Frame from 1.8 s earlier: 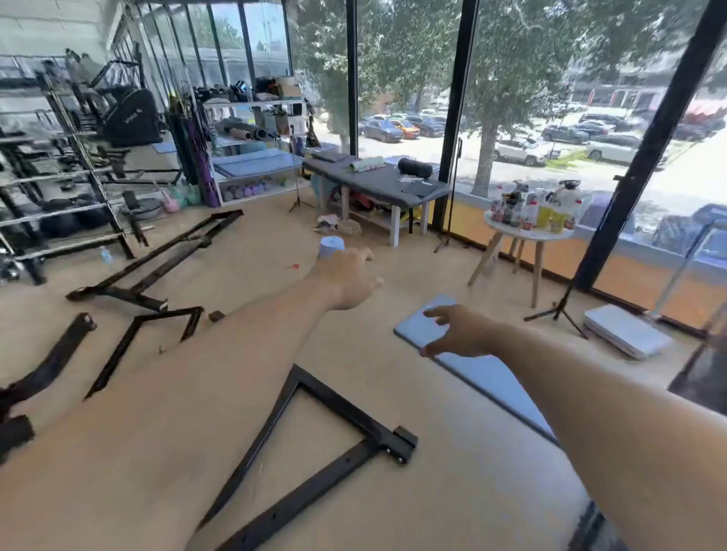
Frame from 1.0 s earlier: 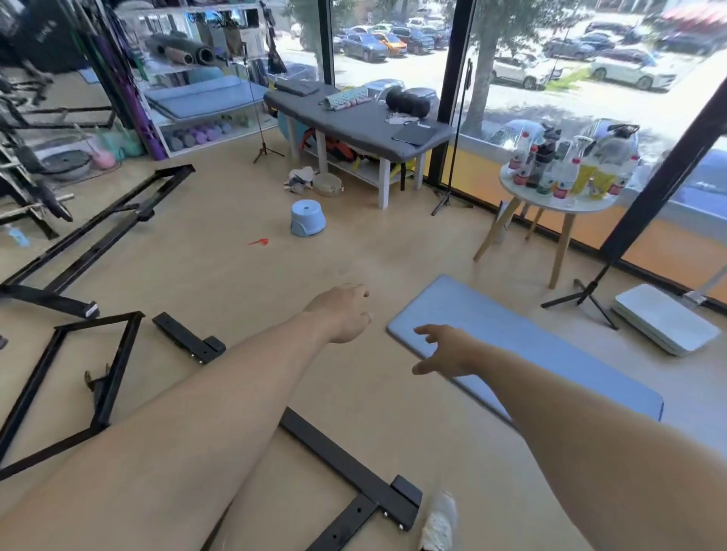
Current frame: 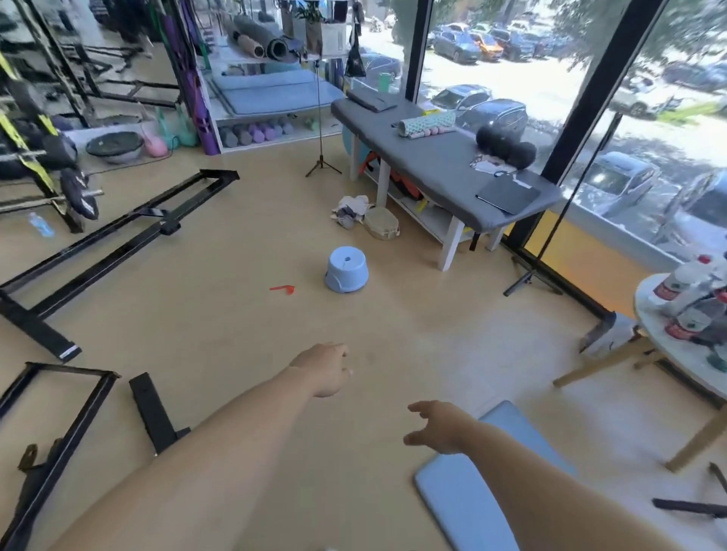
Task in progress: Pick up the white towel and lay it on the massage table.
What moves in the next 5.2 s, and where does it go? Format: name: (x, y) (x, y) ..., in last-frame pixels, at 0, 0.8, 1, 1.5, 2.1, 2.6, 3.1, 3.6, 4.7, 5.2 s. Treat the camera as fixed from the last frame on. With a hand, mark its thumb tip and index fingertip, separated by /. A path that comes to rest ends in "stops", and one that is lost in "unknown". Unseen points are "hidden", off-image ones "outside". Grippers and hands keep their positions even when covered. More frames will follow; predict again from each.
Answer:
white towel: (354, 204) (354, 204) (354, 204) (354, 204) (354, 204) (354, 204) (358, 203) (372, 177) (389, 183) (410, 181)
left hand: (350, 368)/(344, 352) (352, 190)/(346, 198) (352, 173)/(347, 180) (356, 143)/(351, 149) (366, 137)/(364, 141) (354, 178)/(352, 179) (356, 179)/(354, 176) (368, 175)/(371, 169) (391, 166)/(392, 167) (388, 174)/(387, 175)
right hand: (404, 439)/(412, 405) (384, 209)/(388, 211) (378, 186)/(383, 189) (376, 153)/(380, 155) (381, 147)/(379, 151) (362, 188)/(363, 189) (363, 205)/(364, 206) (375, 159)/(375, 159) (406, 160)/(402, 161) (424, 149)/(422, 153)

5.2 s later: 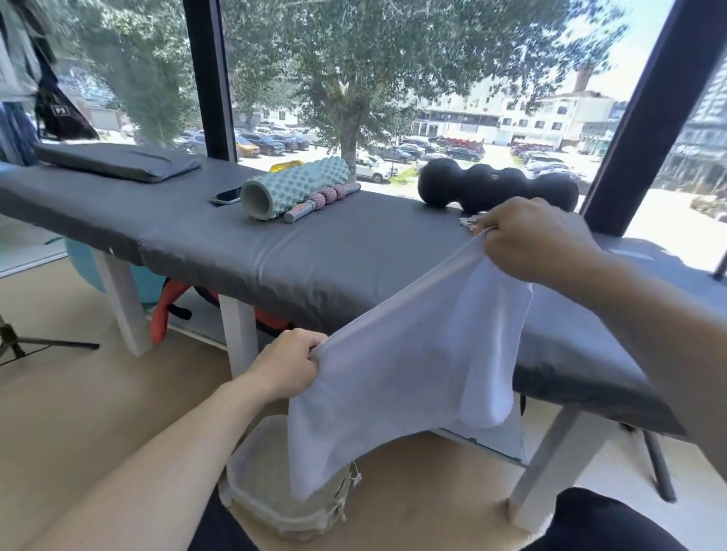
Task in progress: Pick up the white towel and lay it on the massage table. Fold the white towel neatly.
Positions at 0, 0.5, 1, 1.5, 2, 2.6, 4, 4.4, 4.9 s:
white towel: (415, 358) (443, 342) (431, 331) (432, 320) (432, 322) (412, 315) (399, 313) (391, 313) (394, 293)
left hand: (309, 361)/(308, 367) (283, 271)/(273, 286) (282, 236)/(269, 237) (314, 212)/(315, 208) (344, 248)/(336, 239) (344, 240)/(340, 228) (356, 243)/(340, 235) (348, 234)/(327, 227) (523, 335)/(522, 299)
right hand: (500, 230)/(481, 247) (608, 249)/(610, 259) (551, 260)/(565, 272) (572, 264)/(575, 271) (362, 269)/(362, 255) (360, 258)/(363, 245) (427, 261)/(431, 250) (428, 260)/(429, 248) (505, 264)/(504, 263)

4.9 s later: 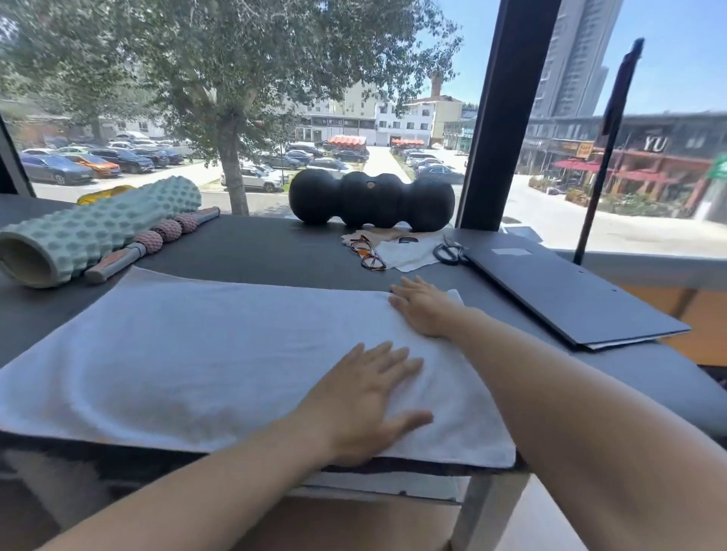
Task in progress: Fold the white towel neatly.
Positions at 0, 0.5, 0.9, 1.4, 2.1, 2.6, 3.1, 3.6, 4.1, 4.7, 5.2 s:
white towel: (267, 361) (278, 359) (341, 370) (293, 366) (226, 391) (237, 391) (243, 392) (310, 431) (312, 375) (317, 377) (309, 370)
left hand: (432, 409)/(422, 349) (488, 411)/(484, 409) (582, 376)/(570, 415) (224, 340)/(216, 398) (61, 427)/(69, 441) (84, 428)/(97, 447) (103, 425)/(111, 437) (155, 358)/(146, 371) (205, 296)/(204, 304) (244, 305)/(229, 291) (234, 304)/(212, 286)
right hand: (397, 294)/(396, 289) (445, 290)/(465, 297) (525, 265)/(514, 266) (316, 220)/(305, 212) (196, 273)/(193, 273) (190, 290)/(197, 289) (197, 292)/(217, 297) (355, 326)/(374, 331) (374, 276)/(384, 289) (374, 286)/(383, 284) (328, 315)/(345, 297)

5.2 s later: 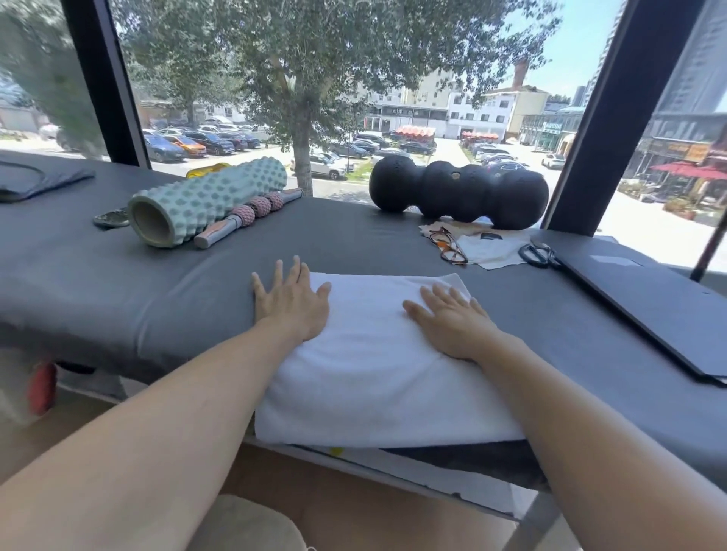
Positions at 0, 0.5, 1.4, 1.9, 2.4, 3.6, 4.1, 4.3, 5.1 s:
white towel: (384, 354) (386, 354) (387, 352) (382, 338) (393, 366) (400, 346) (390, 255) (391, 320) (391, 330)
left hand: (321, 280)/(300, 261) (376, 350)/(370, 315) (310, 423)/(351, 376) (258, 362)/(281, 365) (268, 322)/(257, 369) (313, 323)/(296, 316) (285, 255)/(282, 246) (287, 344)/(288, 333) (368, 323)/(353, 294)
right hand: (410, 303)/(424, 287) (410, 303)/(424, 282) (403, 449)/(377, 372) (498, 366)/(490, 368) (501, 327)/(517, 355) (473, 318)/(483, 312) (493, 276)/(501, 266) (510, 334)/(503, 326) (383, 324)/(386, 297)

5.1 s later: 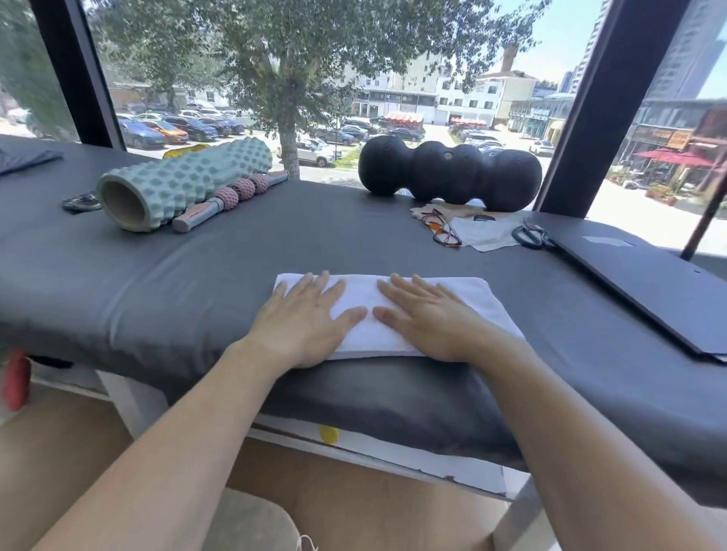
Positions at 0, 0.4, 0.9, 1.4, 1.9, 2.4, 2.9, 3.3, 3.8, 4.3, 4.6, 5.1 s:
white towel: (384, 314) (383, 315) (387, 315) (404, 306) (358, 304) (355, 308) (363, 317) (394, 308) (372, 306) (379, 319) (380, 333) (380, 337)
left hand: (360, 306)/(343, 277) (354, 306)/(318, 272) (345, 312)/(315, 278) (345, 282)/(348, 290) (322, 274)/(305, 258) (301, 274)/(304, 249) (353, 303)/(340, 273) (353, 269)/(329, 275) (340, 291)/(344, 273) (324, 308)/(336, 299) (306, 316)/(338, 328) (364, 363)/(366, 309)
right hand: (375, 307)/(378, 279) (418, 302)/(426, 277) (453, 308)/(508, 324) (463, 240)/(469, 228) (332, 327)/(322, 312) (295, 357)/(307, 356) (366, 318)/(424, 335) (411, 281)/(419, 257) (408, 308)/(395, 282) (424, 315)/(404, 301) (448, 327)/(417, 337) (403, 366)/(390, 307)

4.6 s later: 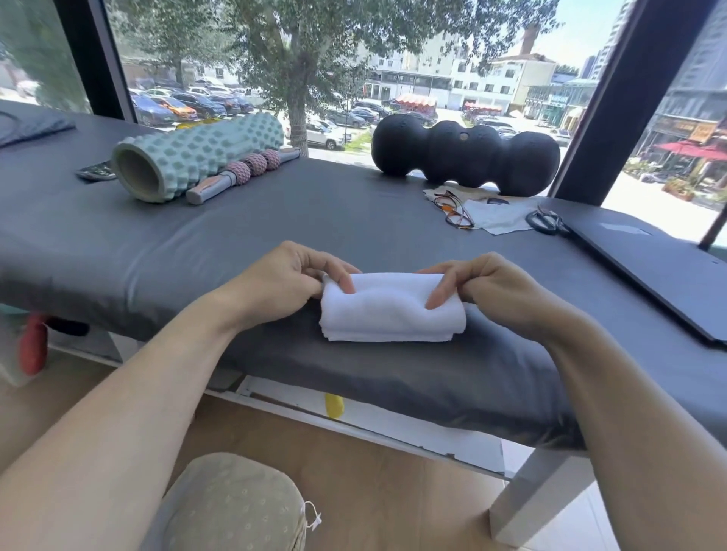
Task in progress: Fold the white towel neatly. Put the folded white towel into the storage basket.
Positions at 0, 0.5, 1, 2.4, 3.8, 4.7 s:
white towel: (392, 307) (392, 310) (387, 295) (382, 288) (206, 499) (203, 518)
left hand: (319, 288)/(351, 299) (376, 333)/(380, 282) (384, 318)/(378, 261) (374, 304)/(359, 277) (93, 510)/(80, 499) (100, 516)/(86, 514)
right hand: (460, 304)/(429, 311) (415, 338)/(403, 281) (397, 328)/(396, 257) (399, 270)/(416, 250) (198, 493)/(226, 482) (195, 505)/(239, 500)

